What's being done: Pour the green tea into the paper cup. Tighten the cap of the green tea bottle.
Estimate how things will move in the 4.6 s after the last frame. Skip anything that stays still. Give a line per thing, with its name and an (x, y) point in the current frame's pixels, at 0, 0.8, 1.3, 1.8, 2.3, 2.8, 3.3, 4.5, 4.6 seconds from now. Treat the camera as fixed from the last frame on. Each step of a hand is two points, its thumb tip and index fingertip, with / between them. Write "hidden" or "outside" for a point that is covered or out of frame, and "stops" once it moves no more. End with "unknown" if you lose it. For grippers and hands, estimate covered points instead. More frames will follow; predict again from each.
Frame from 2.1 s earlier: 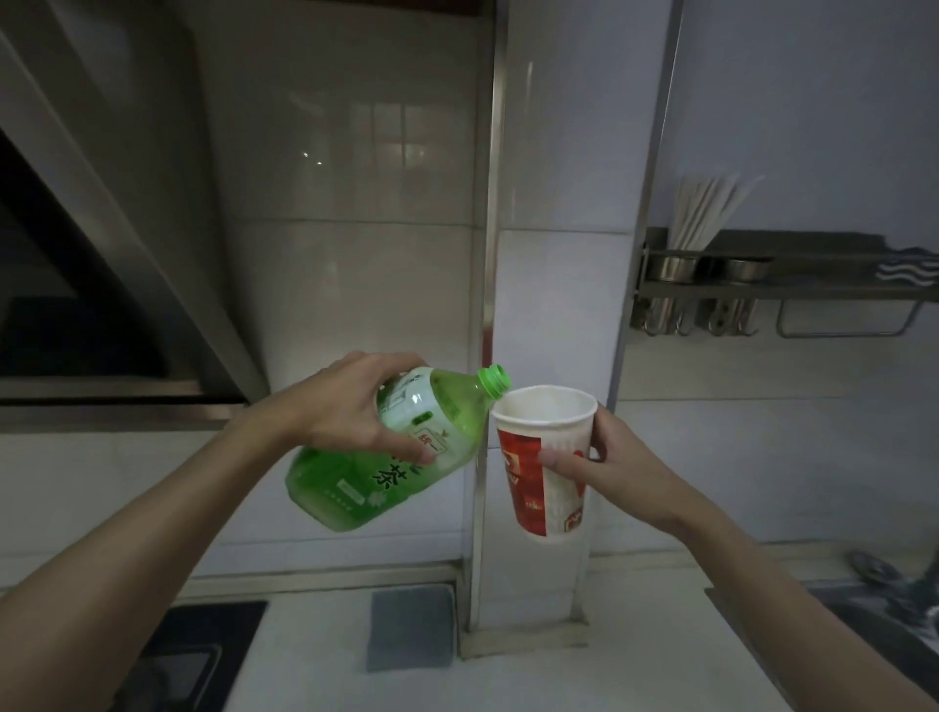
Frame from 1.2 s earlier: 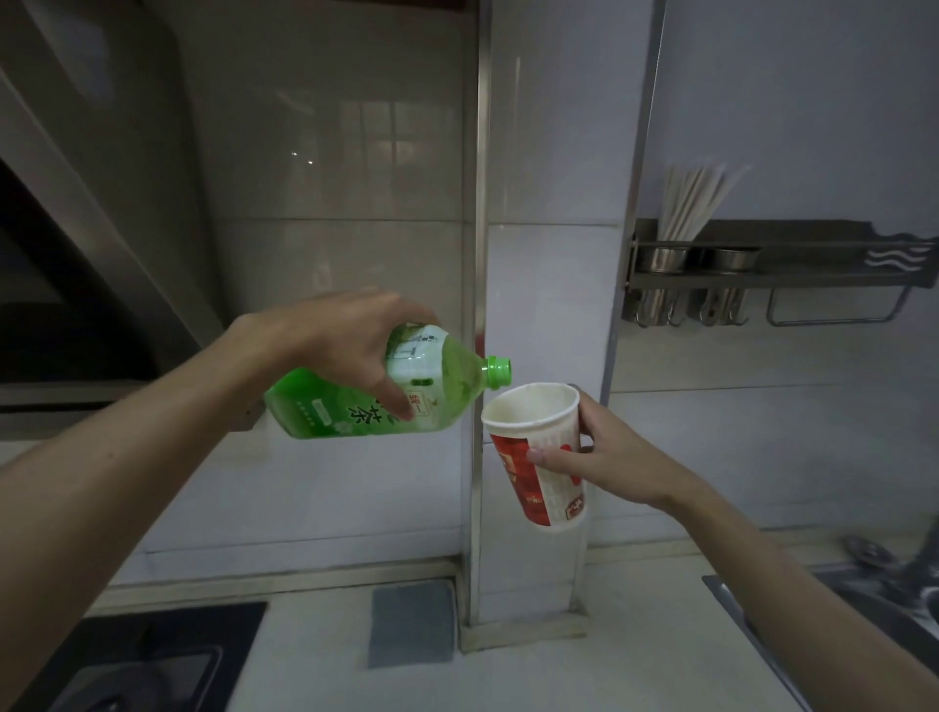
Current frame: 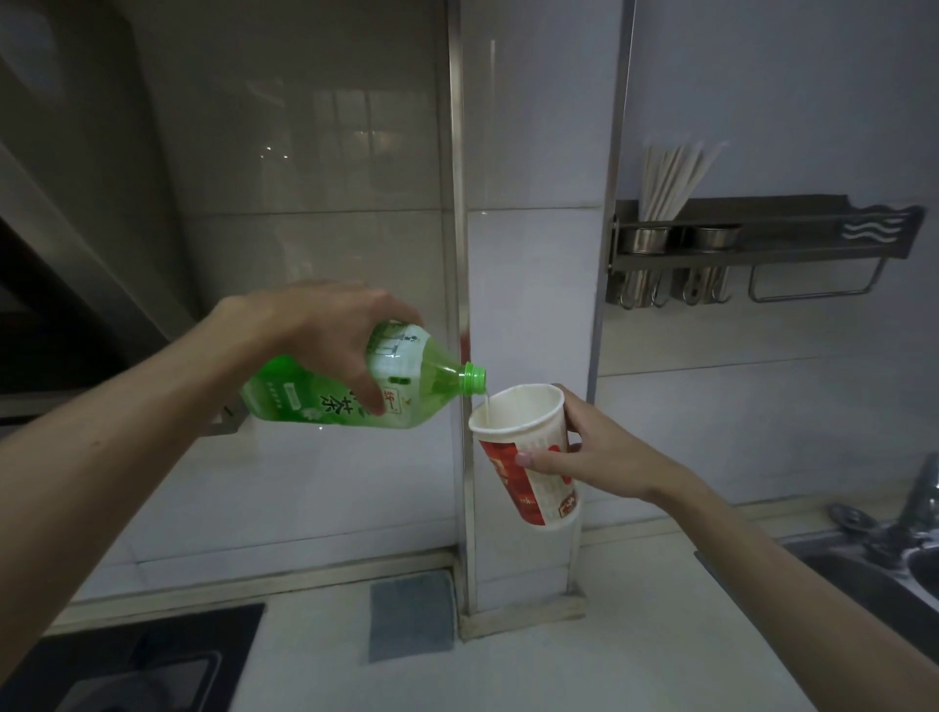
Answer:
large green tea bottle: (359, 380) (353, 379) (372, 448) (404, 549) (412, 627) (421, 703) outside outside outside
red and white paper cup: (528, 455) (535, 466) (562, 428) (547, 462) (532, 540) (530, 593) (529, 618) stops
left hand: (382, 412)/(418, 345) (372, 413)/(412, 343) (401, 463)/(409, 402) (417, 564)/(401, 504) (429, 650)/(404, 581) outside/(413, 661) outside/(419, 705) outside outside
right hand: (517, 456)/(515, 399) (524, 464)/(523, 412) (556, 414)/(561, 382) (537, 459)/(553, 416) (526, 558)/(539, 506) (526, 617)/(539, 564) (530, 651)/(537, 595) outside/(586, 679) outside

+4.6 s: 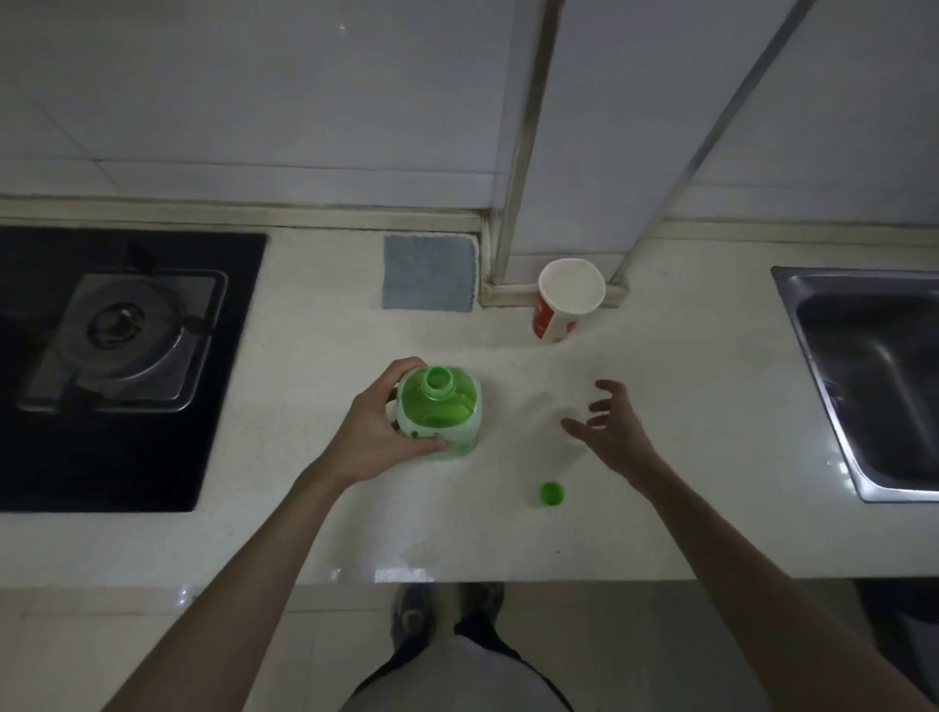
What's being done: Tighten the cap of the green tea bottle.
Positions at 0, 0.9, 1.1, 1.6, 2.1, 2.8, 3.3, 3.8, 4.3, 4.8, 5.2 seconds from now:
large green tea bottle: (439, 410) (442, 432) (442, 431) (442, 433) stops
green bottle cap: (550, 493) (550, 493) (548, 479) (500, 401) (427, 414) (428, 407) (428, 413) (431, 403) stops
left hand: (450, 445)/(431, 372) (448, 467)/(435, 389) stops
right hand: (561, 422)/(595, 387) (542, 474)/(553, 458) (533, 482)/(547, 464) (493, 403)/(510, 385) (435, 418)/(436, 392) (405, 402)/(443, 391) (427, 428)/(406, 381) (403, 388)/(472, 396) (429, 413)/(431, 383) (398, 388)/(448, 386) (421, 414)/(429, 376)

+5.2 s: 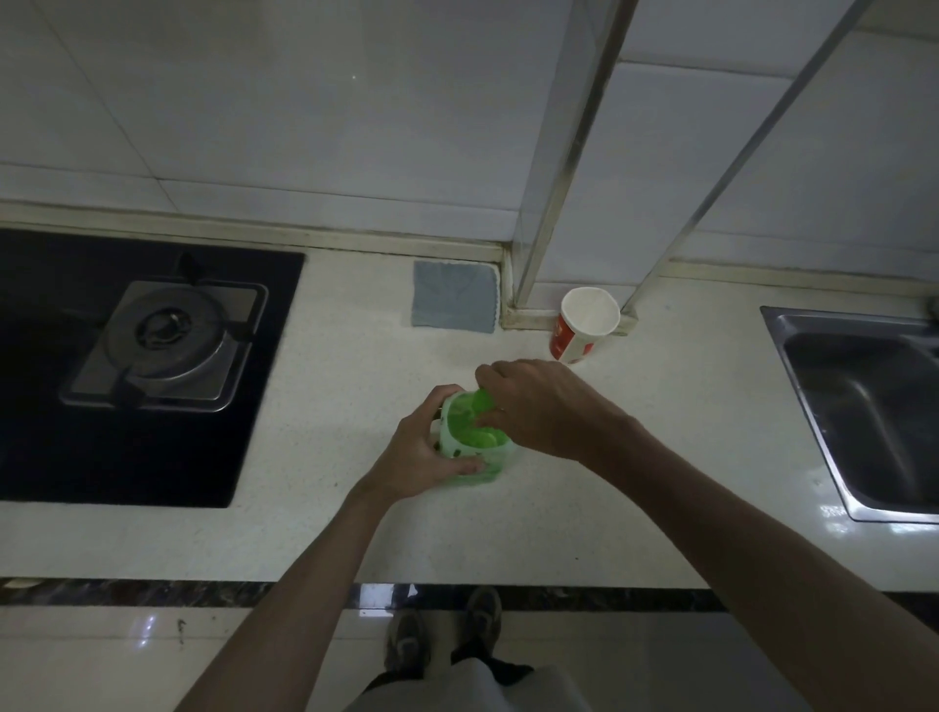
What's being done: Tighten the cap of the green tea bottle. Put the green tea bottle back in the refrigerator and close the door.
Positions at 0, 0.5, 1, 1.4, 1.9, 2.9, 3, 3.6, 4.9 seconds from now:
large green tea bottle: (474, 437) (475, 440) (482, 436) (479, 409) (501, 185) outside hidden hidden hidden
green bottle cap: (483, 401) (491, 403) (490, 403) (482, 353) outside hidden hidden hidden hidden
left hand: (486, 464)/(470, 399) (490, 465)/(474, 403) (484, 482)/(472, 403) (484, 457)/(470, 383) (468, 337)/(450, 189) (448, 59)/outside (356, 68)/outside unknown
right hand: (471, 412)/(476, 380) (467, 394)/(504, 409) (485, 463)/(499, 392) (483, 432)/(500, 358) (521, 193)/(583, 22) unknown

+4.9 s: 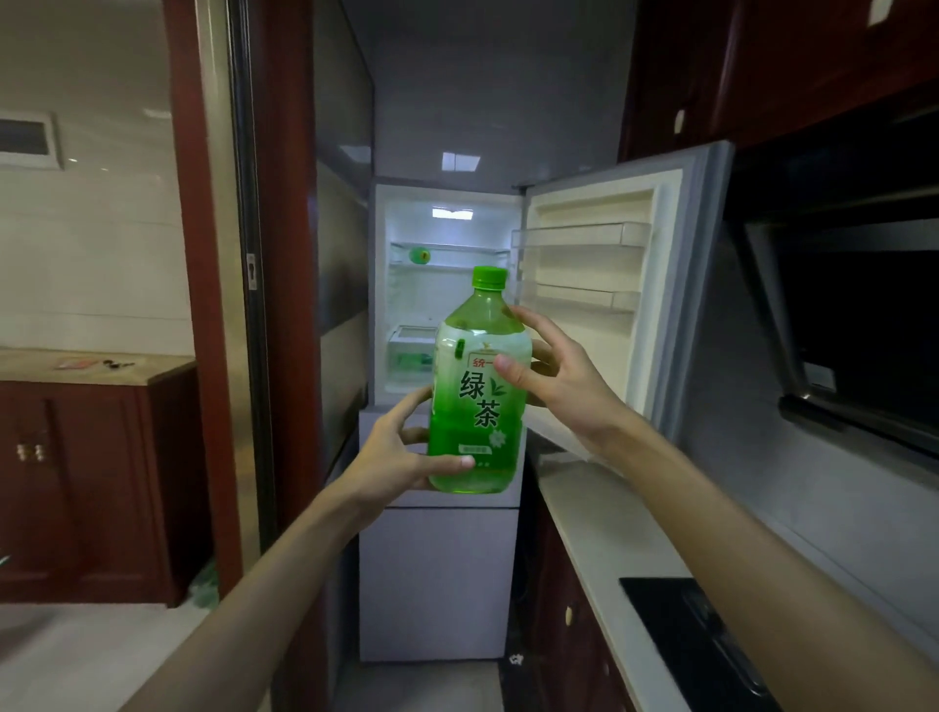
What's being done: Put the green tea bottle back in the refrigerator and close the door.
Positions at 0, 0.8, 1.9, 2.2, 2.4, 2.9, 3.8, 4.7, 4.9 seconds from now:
large green tea bottle: (480, 389) (465, 332) (432, 312) stops
green bottle cap: (490, 277) (470, 271) (435, 274) (439, 274) (439, 274) (438, 276) (434, 282) stops
left hand: (472, 470)/(447, 393) (459, 376)/(447, 339) (427, 339)/(421, 317) (435, 333)/(428, 313) (436, 330)/(429, 312) (437, 324)/(428, 310) (432, 329)/(425, 316) (422, 345)/(419, 337) (420, 350)/(415, 343)
right hand: (496, 363)/(503, 309) (474, 314)/(474, 290) (435, 300)/(439, 286) (442, 297)/(444, 286) (441, 297)/(444, 287) (441, 296)/(443, 287) (435, 302)/(439, 293) (440, 342)/(443, 337) (437, 348)/(441, 340)

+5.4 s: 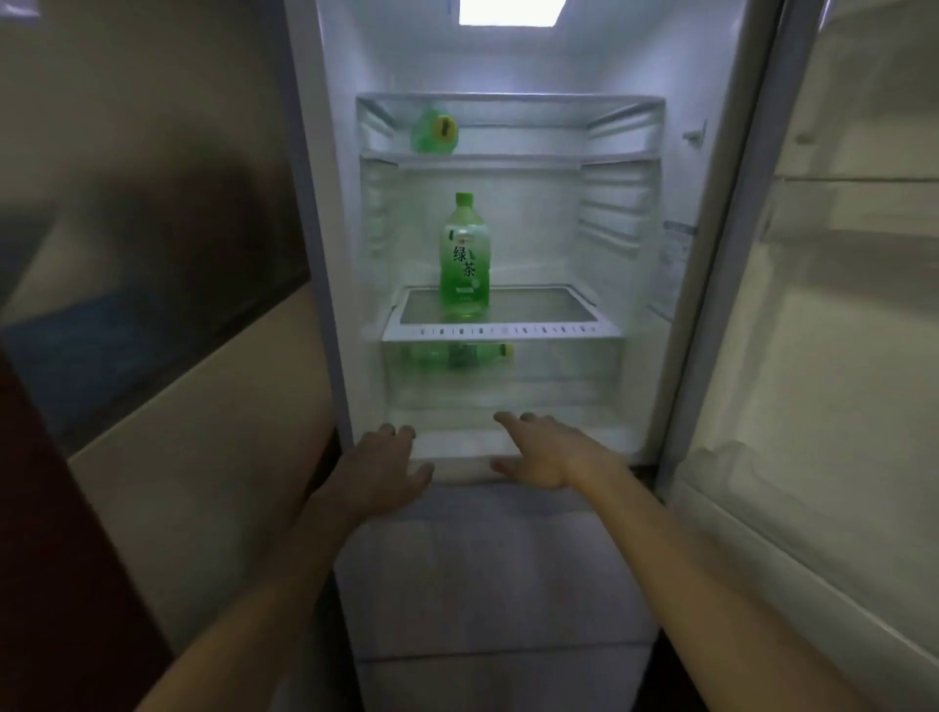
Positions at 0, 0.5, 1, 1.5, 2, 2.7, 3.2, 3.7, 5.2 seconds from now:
upper refrigerator door: (829, 338) (829, 338) (829, 338) (829, 338) (829, 338) (829, 338) (829, 338) outside hidden
left hand: (431, 459)/(411, 434) (449, 587)/(420, 545) outside/(490, 708) outside outside unknown
right hand: (492, 461)/(497, 413) (542, 609)/(540, 531) outside/(628, 680) outside outside unknown

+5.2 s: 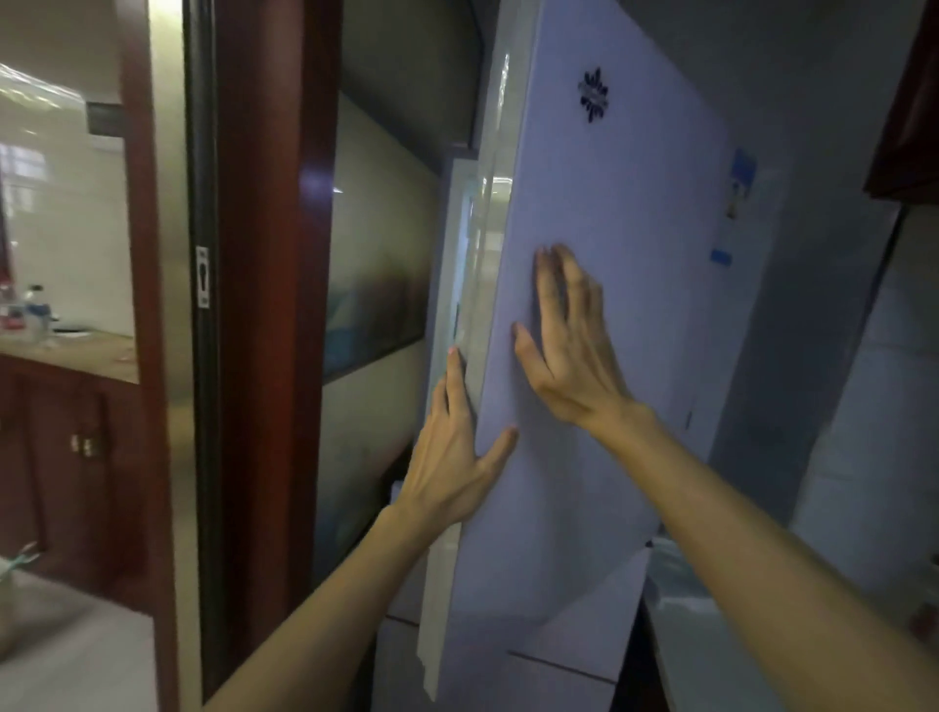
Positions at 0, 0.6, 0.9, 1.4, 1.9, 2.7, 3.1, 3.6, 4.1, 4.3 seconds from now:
upper refrigerator door: (594, 323) (558, 323) (537, 309) (520, 315) (519, 314) (521, 321) (528, 468) stops
left hand: (524, 425)/(452, 343) (433, 368)/(397, 332) (421, 350)/(398, 323) (424, 342)/(403, 325) (429, 336)/(408, 321) (428, 384)/(401, 362) (428, 498)/(413, 464) (440, 621)/(428, 571) outside/(374, 692) outside
right hand: (516, 318)/(544, 254) (432, 315)/(448, 262) (421, 308)/(436, 265) (427, 306)/(438, 270) (434, 303)/(443, 271) (450, 349)/(451, 312) (485, 491)/(497, 457) (497, 635)/(513, 590) outside/(491, 705) outside

